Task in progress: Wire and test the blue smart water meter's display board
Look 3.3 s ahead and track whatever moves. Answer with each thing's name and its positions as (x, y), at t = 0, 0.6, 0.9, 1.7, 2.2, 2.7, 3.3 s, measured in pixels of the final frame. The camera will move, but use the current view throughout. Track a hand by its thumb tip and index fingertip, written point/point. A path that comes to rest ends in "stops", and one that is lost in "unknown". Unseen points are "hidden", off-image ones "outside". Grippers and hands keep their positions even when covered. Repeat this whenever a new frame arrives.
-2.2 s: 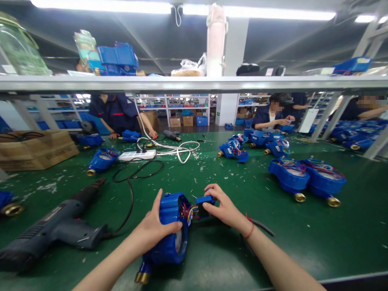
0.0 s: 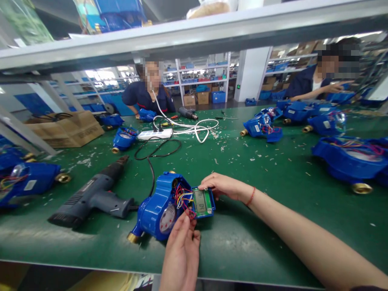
display board in blue holder: (203, 202) (204, 201) (204, 200) (199, 202) (200, 203) (201, 204) (200, 192)
left hand: (188, 216)/(186, 211) (192, 218)/(191, 210) (195, 216)/(195, 213) (204, 201)/(198, 208) unknown

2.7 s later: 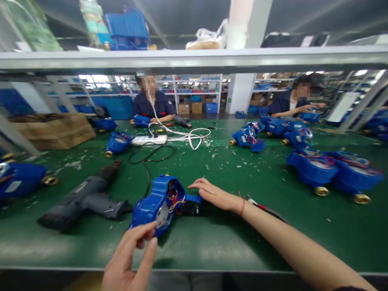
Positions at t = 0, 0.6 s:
display board in blue holder: (193, 205) (193, 194)

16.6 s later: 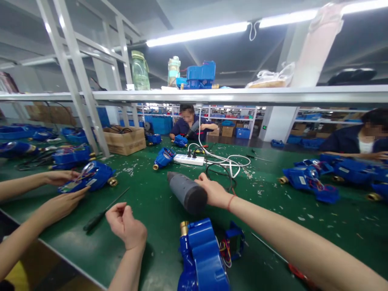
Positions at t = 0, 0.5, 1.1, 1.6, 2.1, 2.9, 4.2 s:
display board in blue holder: (235, 241) (235, 241) (235, 241) (236, 239) (234, 237) (243, 231) (246, 234)
dark gray heat gun: (188, 192) (162, 200) (179, 198) stops
left hand: (128, 202)/(128, 203) (134, 202)/(128, 206) (197, 205)/(196, 205) (234, 238)/(232, 236) (235, 234)/(231, 228) (245, 226)/(234, 220) (249, 239)/(237, 191)
right hand: (197, 196)/(197, 188) (177, 206)/(175, 195) (263, 249)/(257, 251) (250, 290)/(236, 264) (251, 284)/(236, 260) (253, 245)/(249, 242) (265, 238)/(253, 248)

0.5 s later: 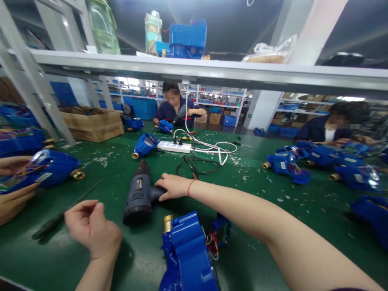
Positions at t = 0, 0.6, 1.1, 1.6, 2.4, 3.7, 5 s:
display board in blue holder: (222, 229) (222, 229) (223, 229) (221, 227) (231, 222) (235, 225) (237, 227)
dark gray heat gun: (141, 194) (161, 192) stops
left hand: (101, 200)/(93, 205) (182, 202)/(180, 200) (221, 228)/(219, 226) (222, 224)/(218, 218) (234, 218)/(223, 210) (238, 230)/(227, 180) (234, 235)/(238, 182)
right hand: (161, 198)/(158, 187) (249, 236)/(243, 238) (236, 277)/(223, 252) (237, 269)/(222, 249) (241, 235)/(236, 231) (254, 229)/(241, 238) (253, 233)/(239, 238)

